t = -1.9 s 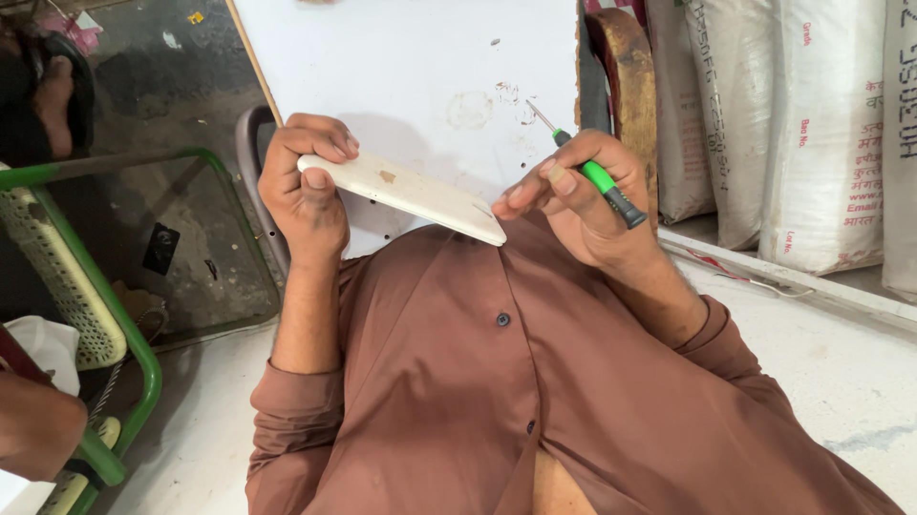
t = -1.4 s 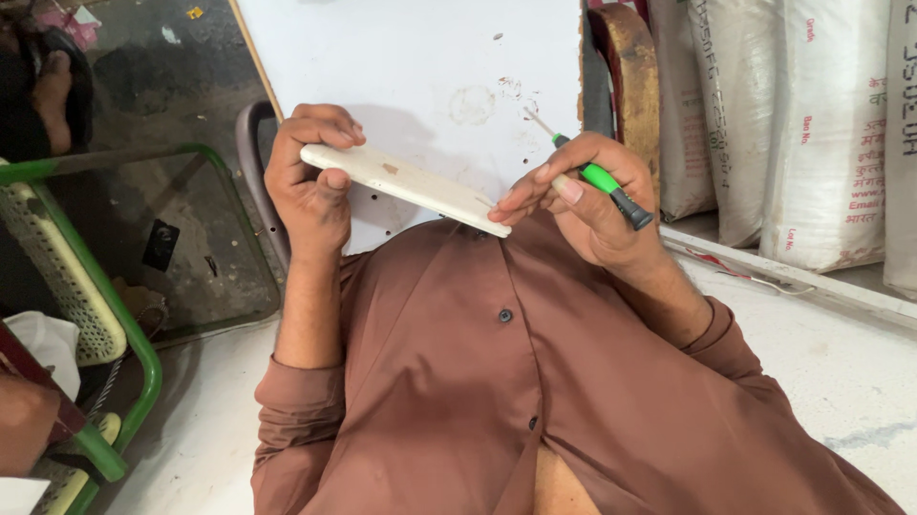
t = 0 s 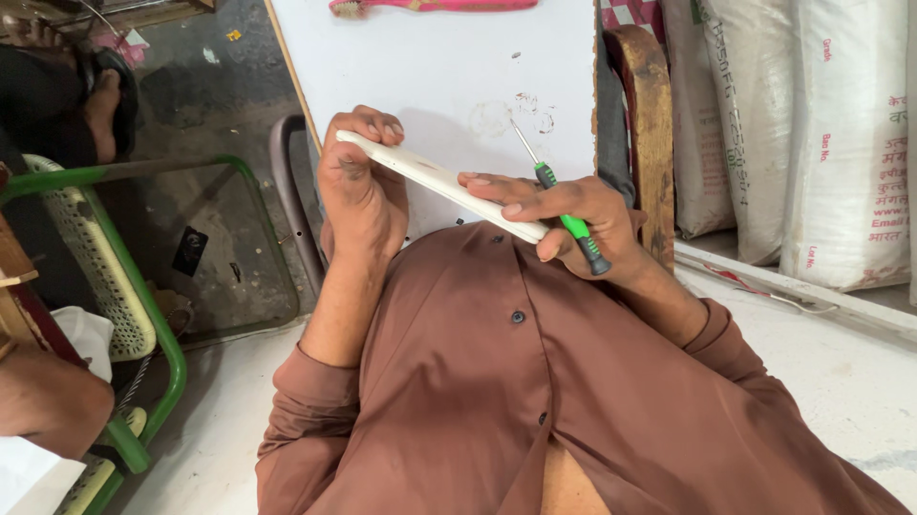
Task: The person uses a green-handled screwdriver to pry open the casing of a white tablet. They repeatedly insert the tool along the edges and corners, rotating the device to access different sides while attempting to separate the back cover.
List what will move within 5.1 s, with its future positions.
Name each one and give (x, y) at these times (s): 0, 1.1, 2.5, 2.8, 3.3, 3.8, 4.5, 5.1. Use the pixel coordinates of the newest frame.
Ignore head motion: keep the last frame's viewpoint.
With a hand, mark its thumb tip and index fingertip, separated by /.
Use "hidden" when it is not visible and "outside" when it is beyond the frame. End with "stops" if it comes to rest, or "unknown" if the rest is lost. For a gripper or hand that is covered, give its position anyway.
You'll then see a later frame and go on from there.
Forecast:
white tablet: (440, 185) (489, 209) (480, 232) (501, 237) (511, 239) (516, 241) (511, 249) (556, 336)
green-handled screwdriver: (560, 203) (592, 168) (575, 133) (593, 138) (626, 132) (613, 140) (598, 147) (614, 260)
left hand: (340, 160)/(376, 143) (541, 273)/(453, 118) (522, 324)/(473, 154) (527, 329)/(504, 158) (494, 332)/(536, 167) (519, 331)/(515, 167) (519, 328)/(517, 170) (556, 398)/(561, 254)
right hand: (551, 256)/(507, 217) (528, 176)/(516, 137) (519, 189)/(515, 121) (532, 182)/(537, 138) (585, 142)/(578, 126) (568, 148)/(561, 133) (530, 184)/(534, 160) (548, 292)/(563, 268)

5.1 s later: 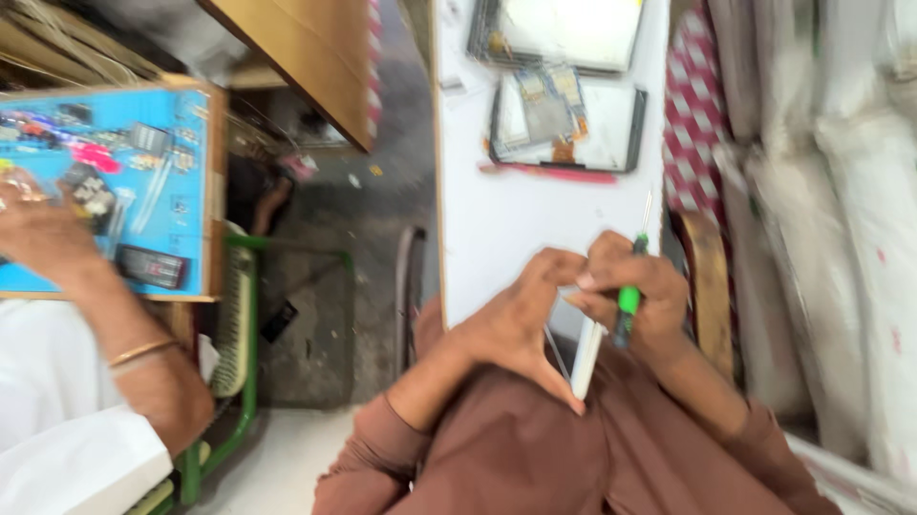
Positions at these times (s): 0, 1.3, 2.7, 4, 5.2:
white tablet: (577, 348) (517, 237) (495, 157) (490, 157) (489, 174)
green-handled screwdriver: (635, 275) (582, 171) (588, 190) (591, 208) (571, 220)
left hand: (577, 410)/(582, 269) (527, 313)/(514, 155) (539, 207)/(449, 95) (529, 201)/(430, 104) (526, 228)/(442, 126)
right hand: (570, 305)/(585, 281) (553, 226)/(519, 186) (552, 206)/(538, 174) (546, 208)/(536, 174) (521, 236)/(517, 200)

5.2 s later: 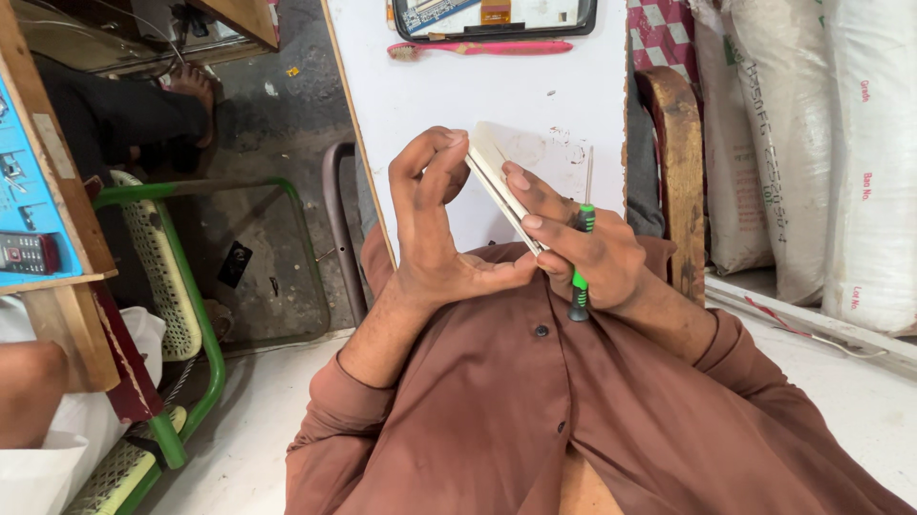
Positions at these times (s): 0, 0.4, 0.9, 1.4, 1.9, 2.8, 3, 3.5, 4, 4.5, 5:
white tablet: (503, 189) (491, 173) (464, 143) (464, 160) (475, 167) (529, 222) (529, 226) (533, 232) (531, 231) (530, 234) (518, 233)
green-handled screwdriver: (585, 237) (599, 202) (571, 182) (554, 184) (603, 178) (590, 203) (591, 206) (590, 211) (585, 215) (585, 217) (591, 243)
left hand: (540, 242)/(457, 142) (530, 230)/(439, 106) (493, 184)/(410, 94) (476, 193)/(406, 111) (426, 169)/(387, 113) (551, 293)/(503, 151) (545, 294)/(505, 156) (540, 289)/(511, 166) (537, 286)/(514, 167) (536, 287)/(509, 169) (535, 295)/(481, 164)
right hand: (534, 251)/(531, 216) (552, 232)/(542, 167) (516, 208)/(515, 158) (504, 201)/(499, 160) (554, 206)/(554, 146) (527, 303)/(530, 180) (524, 298)/(532, 190) (528, 299)/(534, 201) (531, 291)/(530, 202) (530, 288)/(529, 205) (531, 316)/(535, 214)

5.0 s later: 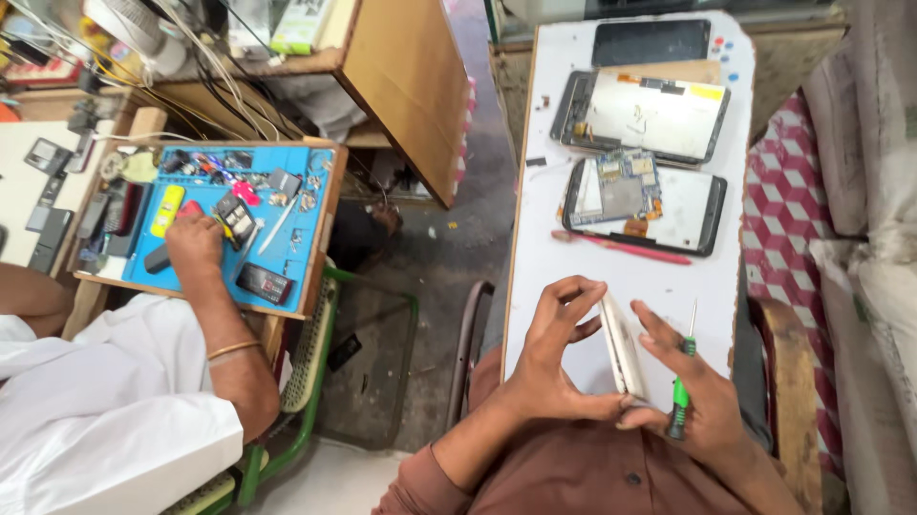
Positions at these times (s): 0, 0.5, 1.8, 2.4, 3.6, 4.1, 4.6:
white tablet: (622, 348) (592, 310) (607, 307) (609, 310) (578, 295) stops
green-handled screwdriver: (685, 372) (656, 341) (670, 355) (674, 353) (779, 363) (767, 357) (768, 344)
left hand: (627, 403)/(603, 288) (586, 319)/(560, 249) (622, 349)/(582, 249) (620, 348)/(583, 254) (554, 290)/(521, 235) (551, 286)/(519, 232) (550, 283)/(519, 235)
right hand: (619, 422)/(641, 335) (604, 362)/(614, 306) (631, 354)/(635, 309) (630, 357)/(638, 311) (757, 386)/(739, 375) (733, 398)/(743, 408) (739, 381)/(751, 360)

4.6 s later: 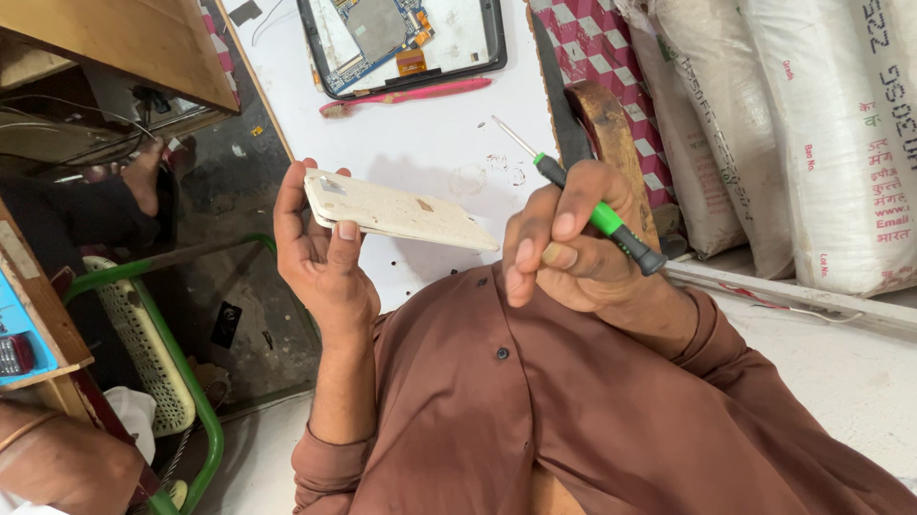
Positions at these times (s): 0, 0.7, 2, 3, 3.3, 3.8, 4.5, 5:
green-handled screwdriver: (582, 199) (571, 182) (585, 200) (461, 217) (471, 226) (532, 279) (483, 292) (475, 295)
left hand: (349, 219)/(298, 169) (364, 233)/(290, 175) (402, 244)/(302, 180) (408, 238)/(316, 176) (426, 245)/(326, 181) (383, 225)/(298, 177) (390, 222)/(324, 176) (392, 217)/(329, 173)
right hand: (566, 256)/(570, 227) (559, 238)/(572, 218) (568, 248)/(570, 213) (424, 254)/(401, 210) (434, 239)/(421, 214) (497, 264)/(467, 225) (466, 265)/(443, 253) (460, 263)/(439, 250)

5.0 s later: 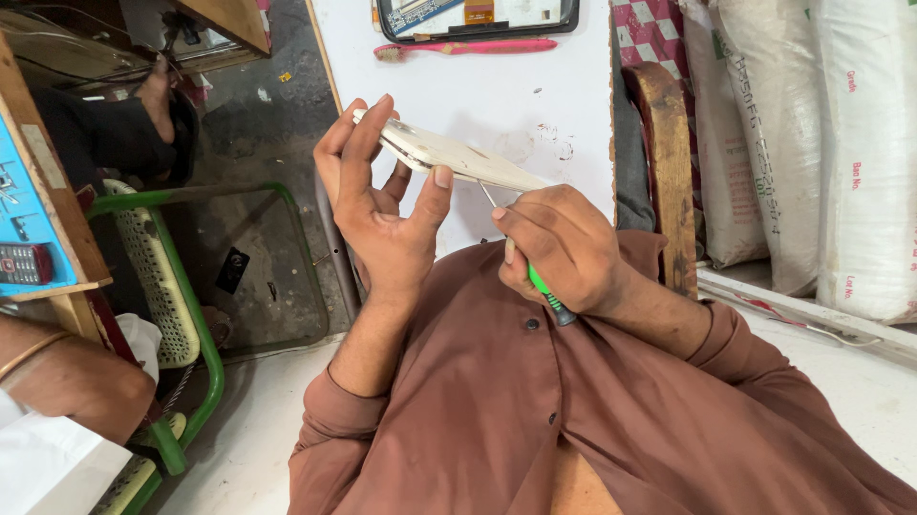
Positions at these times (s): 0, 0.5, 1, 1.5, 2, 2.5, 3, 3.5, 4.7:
white tablet: (451, 159) (460, 155) (466, 156) (470, 152) (474, 151) (465, 153) (468, 155) (469, 153) (473, 150)
green-handled screwdriver: (527, 260) (524, 260) (530, 258) (535, 257) (536, 256) (540, 251) (553, 250) stops
left hand: (449, 170)/(393, 114) (455, 164)/(397, 106) (479, 173)/(422, 115) (480, 168)/(424, 113) (480, 168)/(422, 110) (466, 170)/(413, 115) (449, 159)/(396, 110) (455, 161)/(401, 109) (463, 155)/(405, 92)
right hand: (514, 227)/(500, 208) (505, 231)/(495, 208) (514, 227)/(504, 203) (523, 232)/(510, 206) (526, 232)/(513, 207) (531, 227)/(515, 204) (545, 225)/(525, 211) (543, 220)/(522, 204) (548, 226)/(527, 212)

